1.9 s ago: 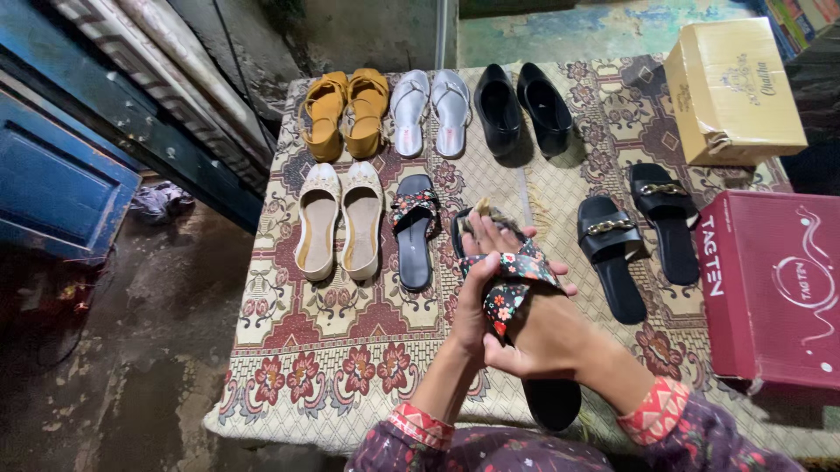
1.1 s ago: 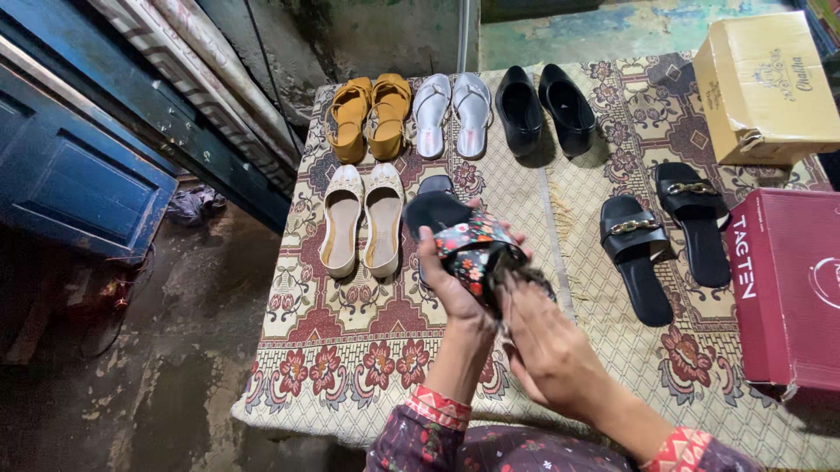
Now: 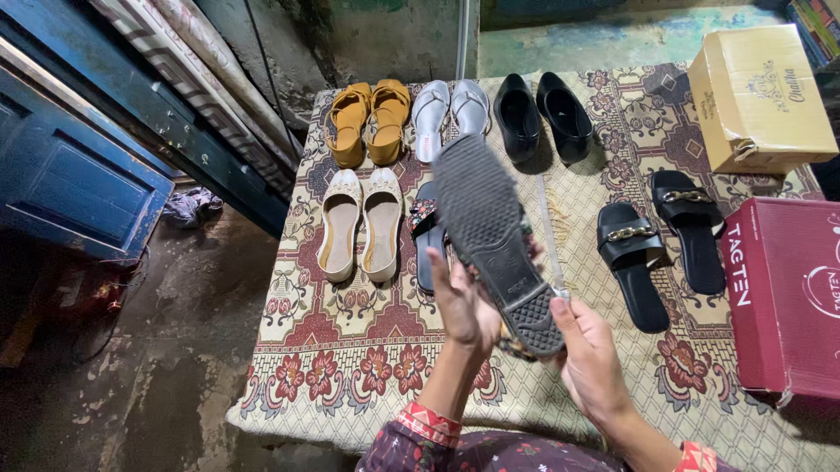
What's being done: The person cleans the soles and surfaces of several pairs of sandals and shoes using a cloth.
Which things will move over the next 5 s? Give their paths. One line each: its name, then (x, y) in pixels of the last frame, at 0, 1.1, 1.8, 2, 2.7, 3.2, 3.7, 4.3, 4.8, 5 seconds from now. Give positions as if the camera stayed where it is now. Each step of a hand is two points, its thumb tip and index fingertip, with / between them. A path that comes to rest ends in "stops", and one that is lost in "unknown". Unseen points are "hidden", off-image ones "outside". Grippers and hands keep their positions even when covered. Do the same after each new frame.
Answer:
black slide sandal with floral straps: (496, 246) (531, 291) (540, 299) (533, 299) (549, 307) (543, 304) (546, 311) (541, 308) stops
small patterned cleaning cloth: (528, 349) (527, 303) (542, 235) (552, 222) (570, 206) (529, 246) (557, 219) (541, 232) (529, 281) (519, 271)
left hand: (423, 250)/(504, 225) (483, 263)/(527, 262) (498, 268)/(551, 279) (495, 266)/(544, 280) (516, 275)/(561, 290) (508, 272)/(548, 281) (508, 278)/(553, 293) (501, 274)/(547, 284) (487, 277)/(527, 281) (492, 279)/(528, 273)
right hand: (561, 301)/(531, 305) (529, 310)/(505, 253) (560, 220)/(543, 193) (541, 254)/(538, 215) (582, 214)/(578, 199) (546, 276)/(538, 258) (580, 241)/(563, 215) (560, 242)/(550, 233) (532, 322)/(513, 303) (535, 301)/(513, 273)

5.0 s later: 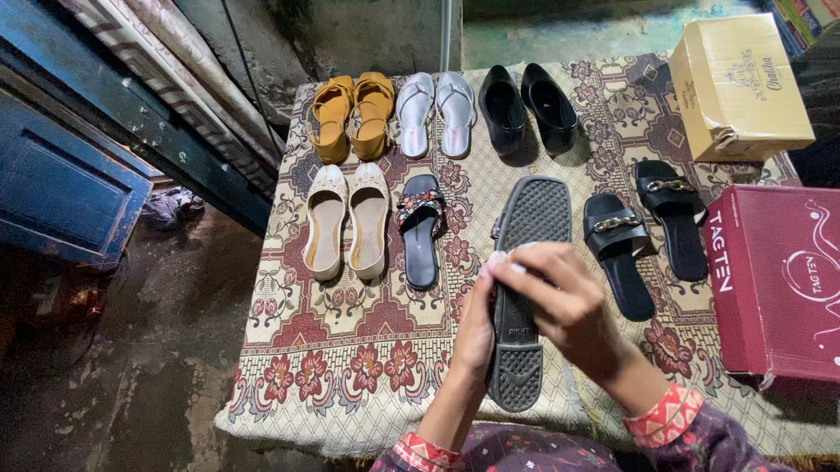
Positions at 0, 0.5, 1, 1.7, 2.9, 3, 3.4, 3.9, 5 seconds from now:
black slide sandal with floral straps: (524, 294) (518, 298) (535, 305) (524, 301) (504, 282) (506, 283) (501, 279) (501, 275) (509, 268)
small patterned cleaning cloth: (505, 261) (500, 261) (542, 198) (545, 210) (489, 303) (488, 308) (536, 311) (500, 319) (513, 306)
left hand: (480, 270)/(514, 263) (477, 268)/(519, 271) (496, 270)/(545, 284) (483, 266)/(537, 277) (456, 266)/(512, 267) (460, 263)/(518, 261) (451, 260)/(517, 261) (452, 254)/(515, 261) (460, 253)/(519, 259)
right hand: (522, 290)/(499, 264) (524, 276)/(499, 254) (566, 212)/(546, 188) (570, 225)/(548, 200) (516, 342)/(490, 312) (517, 352)/(493, 321) (563, 340)/(542, 313) (519, 354)/(500, 328) (532, 337)/(511, 310)

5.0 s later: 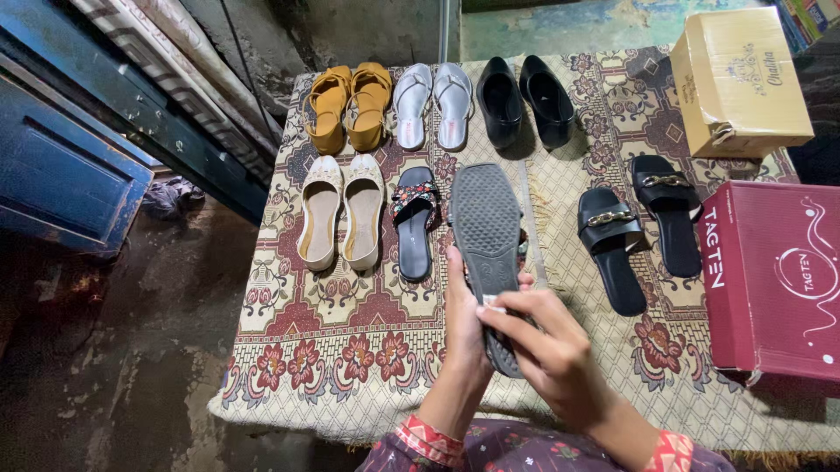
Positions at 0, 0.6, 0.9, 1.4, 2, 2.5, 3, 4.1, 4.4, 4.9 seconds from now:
black slide sandal with floral straps: (493, 266) (491, 260) (511, 270) (511, 276) (517, 285) (506, 282) (516, 279) (524, 266) (509, 271) (515, 268)
small patterned cleaning cloth: (492, 305) (517, 324) (510, 305) (536, 332) (549, 353) (555, 341) (567, 325) (550, 330) (555, 354) (557, 358)
left hand: (445, 251)/(504, 258) (443, 248)/(503, 244) (464, 254)/(524, 252) (467, 261)/(523, 261) (472, 272)/(527, 267) (457, 271)/(512, 261) (467, 271)/(527, 265) (475, 254)/(530, 247) (456, 265)/(519, 253) (467, 263)/(527, 254)
right hand: (511, 337)/(489, 310) (541, 364)/(511, 335) (525, 345)/(509, 311) (566, 369)/(536, 342) (580, 391)/(555, 363) (585, 371)/(563, 343) (598, 353)/(572, 321) (604, 358)/(567, 327) (599, 395)/(567, 355) (586, 385)/(563, 362)

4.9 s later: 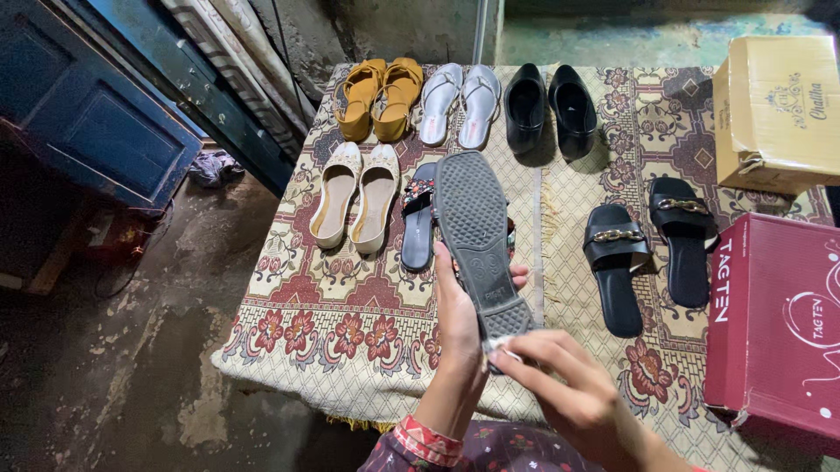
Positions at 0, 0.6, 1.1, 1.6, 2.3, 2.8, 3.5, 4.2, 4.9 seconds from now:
black slide sandal with floral straps: (482, 260) (503, 277) (467, 258) (438, 271) (429, 263) (439, 259) (478, 271) (545, 311) (541, 317)
small patterned cleaning cloth: (497, 347) (520, 315) (541, 349) (504, 340) (468, 320) (478, 327) (494, 325) (529, 281) (563, 259)
left hand: (434, 248)/(497, 248) (451, 257)/(523, 261) (412, 250)/(478, 239) (389, 269)/(443, 251) (401, 278)/(438, 272) (408, 272)/(447, 263) (425, 271)/(502, 262) (493, 290)/(542, 289) (490, 297)/(552, 297)
right hand: (523, 379)/(500, 351) (550, 330)/(531, 303) (550, 346)/(542, 323) (527, 365)/(524, 343) (480, 361)/(470, 329) (501, 365)/(483, 338) (521, 343)/(503, 313) (553, 292)/(534, 264) (584, 264)/(569, 241)

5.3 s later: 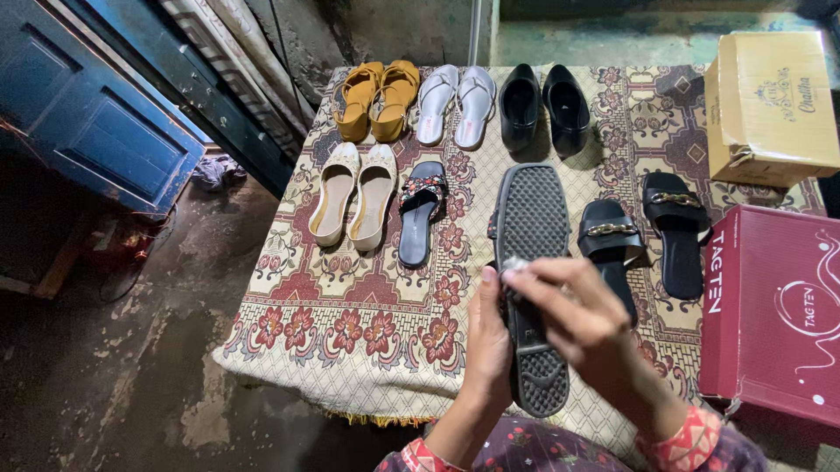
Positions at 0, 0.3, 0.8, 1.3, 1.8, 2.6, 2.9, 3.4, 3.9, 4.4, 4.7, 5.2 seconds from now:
black slide sandal with floral straps: (533, 291) (538, 293) (523, 295) (509, 286) (520, 295) (502, 297) (482, 278) (491, 275) (497, 277) (507, 287) (526, 288) (503, 279)
small patterned cleaning cloth: (513, 269) (552, 216) (509, 248) (486, 269) (530, 186) (518, 210) (471, 279) (490, 307) (494, 307) (502, 271) (502, 242) (518, 275)
left hand: (482, 273)/(525, 276) (496, 271)/(553, 284) (480, 276)/(523, 282) (462, 274)/(499, 280) (478, 267)/(536, 284) (455, 269)/(516, 280) (433, 260)/(478, 261) (444, 255)/(500, 262) (450, 255)/(502, 263) (462, 259)/(506, 267) (481, 259)/(521, 264) (459, 249)/(513, 265)
right hand: (544, 299)/(518, 268) (567, 221)/(553, 195) (523, 266)/(508, 243) (503, 307)/(486, 275) (544, 213)/(522, 187) (532, 232)/(516, 207) (501, 310)/(474, 282) (521, 333)/(499, 317) (527, 339)/(501, 315) (523, 298)/(503, 274) (522, 275)/(509, 245) (537, 305)/(523, 278)

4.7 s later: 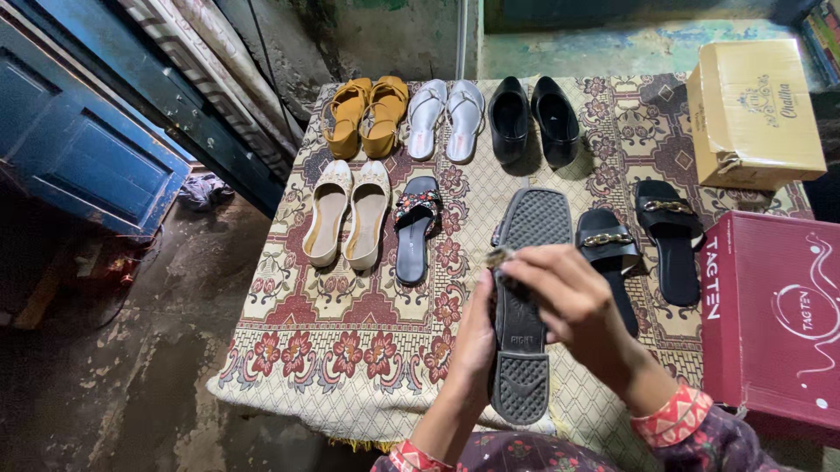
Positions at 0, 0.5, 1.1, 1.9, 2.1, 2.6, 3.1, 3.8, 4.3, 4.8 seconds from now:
black slide sandal with floral straps: (525, 304) (502, 296) (486, 284) (466, 258) (473, 248) (475, 235) (470, 233) (470, 234) (473, 228) (461, 235)
small patterned cleaning cloth: (499, 258) (516, 290) (538, 316) (526, 352) stops
left hand: (478, 276)/(519, 279) (457, 267)/(511, 281) (465, 267)/(474, 247) (481, 252)/(430, 226) (485, 249)/(437, 215) (490, 241)/(449, 210) (477, 231)/(448, 199) (475, 228)/(452, 196) (480, 231)/(458, 200) (492, 239)/(473, 206)
right hand: (522, 293)/(508, 264) (537, 322)/(523, 296) (552, 312)/(543, 298) (496, 267)/(502, 237) (474, 247)/(481, 219) (486, 229)/(489, 207) (479, 219)/(487, 203) (480, 218)/(485, 201) (484, 224)/(495, 192) (521, 244)/(530, 215)

